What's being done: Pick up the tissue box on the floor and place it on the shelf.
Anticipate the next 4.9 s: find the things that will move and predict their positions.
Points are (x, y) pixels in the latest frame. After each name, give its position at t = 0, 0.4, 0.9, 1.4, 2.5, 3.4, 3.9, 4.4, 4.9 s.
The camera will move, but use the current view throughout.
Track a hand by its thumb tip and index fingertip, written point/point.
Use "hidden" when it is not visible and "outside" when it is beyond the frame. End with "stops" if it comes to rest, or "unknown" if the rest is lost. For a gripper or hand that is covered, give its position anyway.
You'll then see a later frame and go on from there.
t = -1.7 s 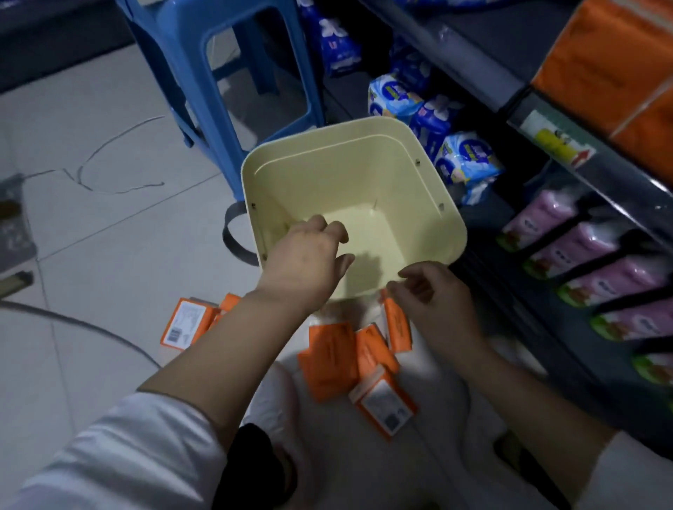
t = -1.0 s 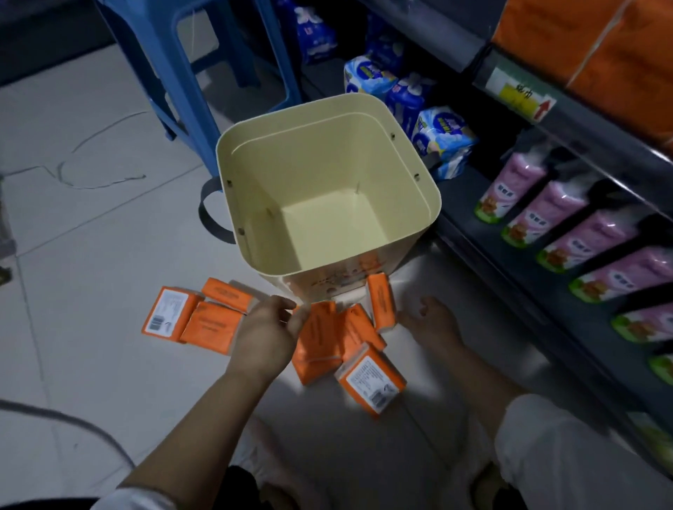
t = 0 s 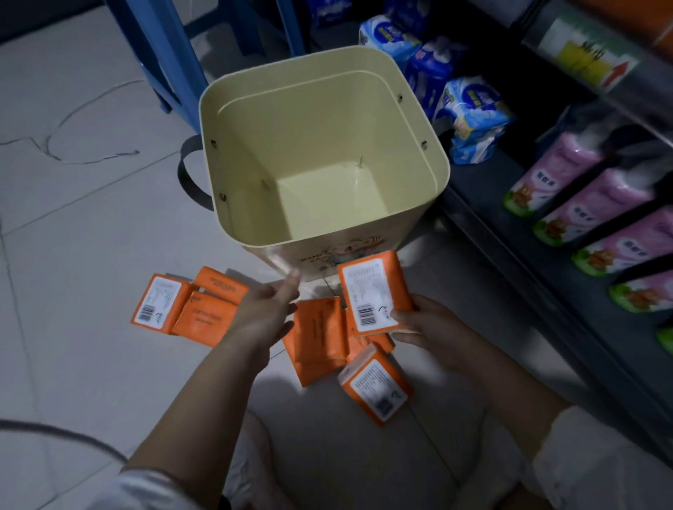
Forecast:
orange tissue pack: (374, 292) (259, 302) (244, 319) (323, 310) outside outside outside outside hidden
orange tissue pack: (319, 329) (319, 329) (319, 325) (391, 314) outside outside outside outside outside
left hand: (297, 265)/(299, 279) (258, 288)/(260, 283) (238, 311)/(238, 299) (296, 343)/(300, 309) unknown
right hand: (388, 313)/(381, 300) (315, 300)/(315, 309) (323, 339)/(328, 332) (395, 331)/(390, 322) unknown

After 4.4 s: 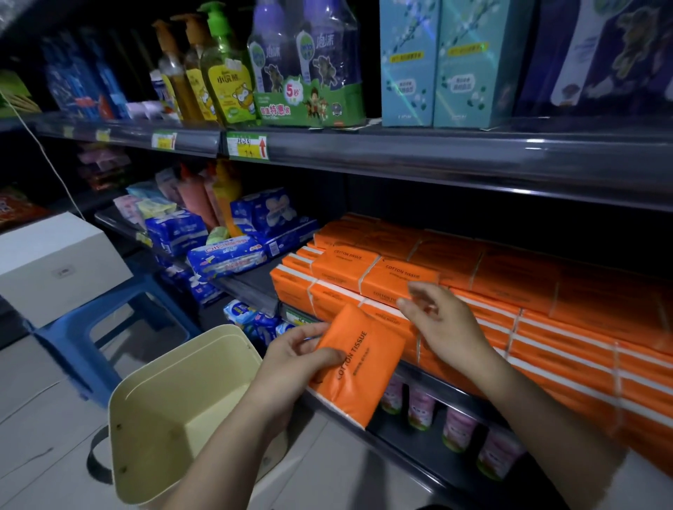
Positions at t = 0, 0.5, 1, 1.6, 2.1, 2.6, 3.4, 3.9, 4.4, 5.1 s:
orange tissue pack: (355, 364) (452, 338) (478, 310) (465, 306) hidden hidden hidden hidden hidden (471, 309)
orange tissue pack: outside outside outside outside outside outside outside outside outside (128, 487)
orange tissue pack: outside outside outside outside outside outside outside outside outside (265, 471)
left hand: (343, 359)/(339, 331) (386, 384)/(371, 348) (394, 395)/(391, 357) (282, 435)/(274, 399) outside outside outside outside outside outside/(111, 469)
right hand: (398, 299)/(404, 280) (485, 347)/(487, 318) (492, 334)/(505, 297) (456, 350)/(464, 315) (240, 482)/(244, 430) outside outside outside outside (287, 487)/(288, 456)

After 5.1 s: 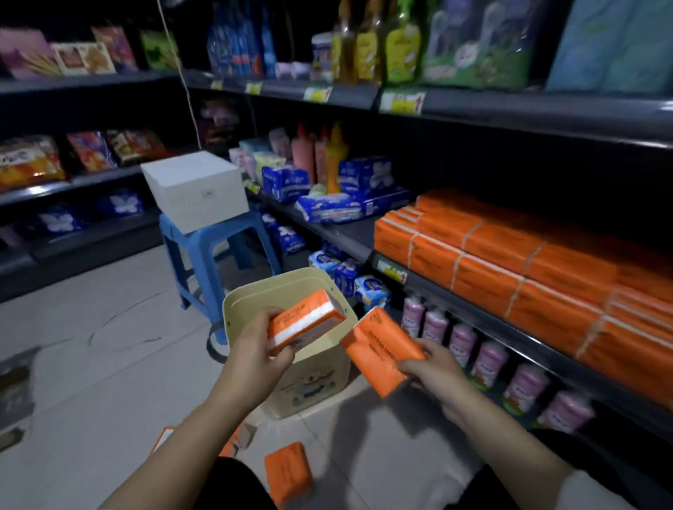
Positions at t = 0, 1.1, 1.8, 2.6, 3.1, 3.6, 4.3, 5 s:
orange tissue pack: (305, 322) (497, 301) (537, 307) outside outside outside outside outside
orange tissue pack: (383, 350) (671, 322) (658, 303) stops
left hand: (293, 344)/(290, 311) (475, 318)/(503, 288) (511, 322)/(535, 300) (653, 362)/outside (633, 379)/(664, 333) (649, 341)/outside (546, 322)/(547, 301) (185, 420)/(175, 405)
right hand: (397, 367)/(396, 348) outside (662, 321)/outside outside/(664, 339) outside outside outside (301, 401)/(306, 380)

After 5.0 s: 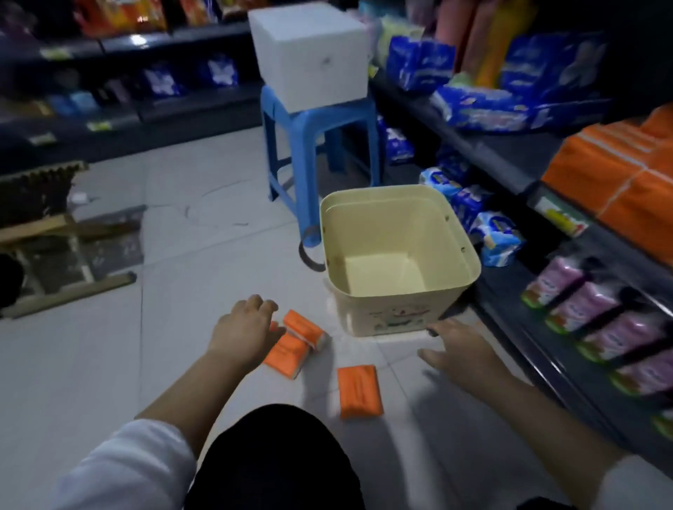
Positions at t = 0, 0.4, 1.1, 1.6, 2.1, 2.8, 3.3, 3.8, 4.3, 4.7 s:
orange tissue pack: (360, 391) (360, 391) (323, 380) (270, 363) (273, 329) (361, 247) outside outside outside outside
orange tissue pack: (305, 328) (305, 328) (305, 328) (305, 325) (310, 317) (421, 252) outside outside outside outside
left hand: (286, 323)/(276, 301) (290, 359)/(284, 345) (319, 366)/(316, 350) (257, 352)/(250, 361) (276, 315)/(283, 315) (393, 243)/(364, 226) outside (664, 187)/(649, 176) outside outside
right hand: (416, 345)/(423, 321) (374, 369)/(382, 369) (323, 377)/(325, 360) (318, 330)/(320, 327) (328, 325)/(316, 309) (461, 266)/(475, 234) outside outside outside outside

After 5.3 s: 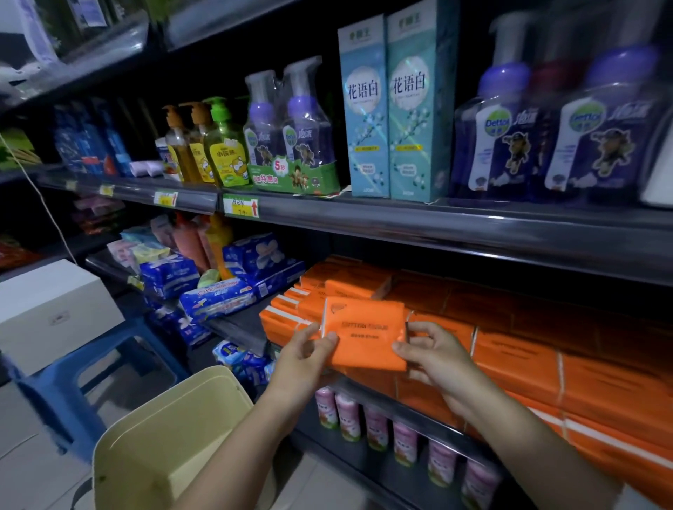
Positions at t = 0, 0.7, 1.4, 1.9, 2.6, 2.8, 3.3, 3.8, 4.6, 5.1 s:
orange tissue pack: (364, 333) (433, 305) (406, 302) (401, 296) stops
orange tissue pack: outside outside outside outside outside outside outside outside outside (348, 396)
orange tissue pack: outside outside outside outside outside outside outside outside outside (255, 396)
left hand: (336, 331)/(330, 323) (370, 337)/(380, 312) (350, 358)/(354, 323) outside/(91, 492) outside outside outside outside outside (229, 441)/(226, 406)
right hand: (390, 345)/(398, 326) (433, 320)/(455, 288) (414, 322)/(420, 293) (253, 448)/(250, 411) outside outside outside outside outside/(150, 508) (373, 404)/(383, 382)

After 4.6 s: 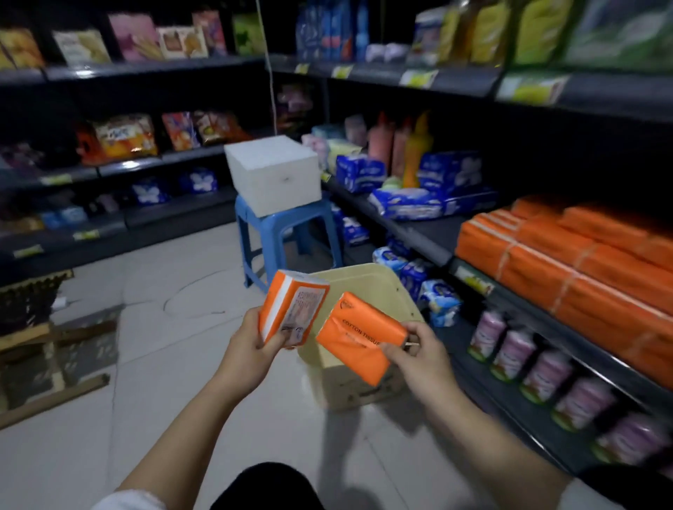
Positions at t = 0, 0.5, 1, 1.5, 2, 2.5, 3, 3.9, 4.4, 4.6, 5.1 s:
orange tissue pack: (361, 336) (629, 318) outside outside outside stops
orange tissue pack: (293, 308) (519, 278) (624, 313) outside outside outside outside outside outside outside outside
left hand: (288, 327)/(277, 308) (490, 305)/(496, 275) (549, 309)/(612, 284) (605, 310)/(671, 289) outside outside outside outside outside outside outside
right hand: (379, 347)/(392, 331) (671, 335)/outside outside outside outside outside outside outside outside outside outside

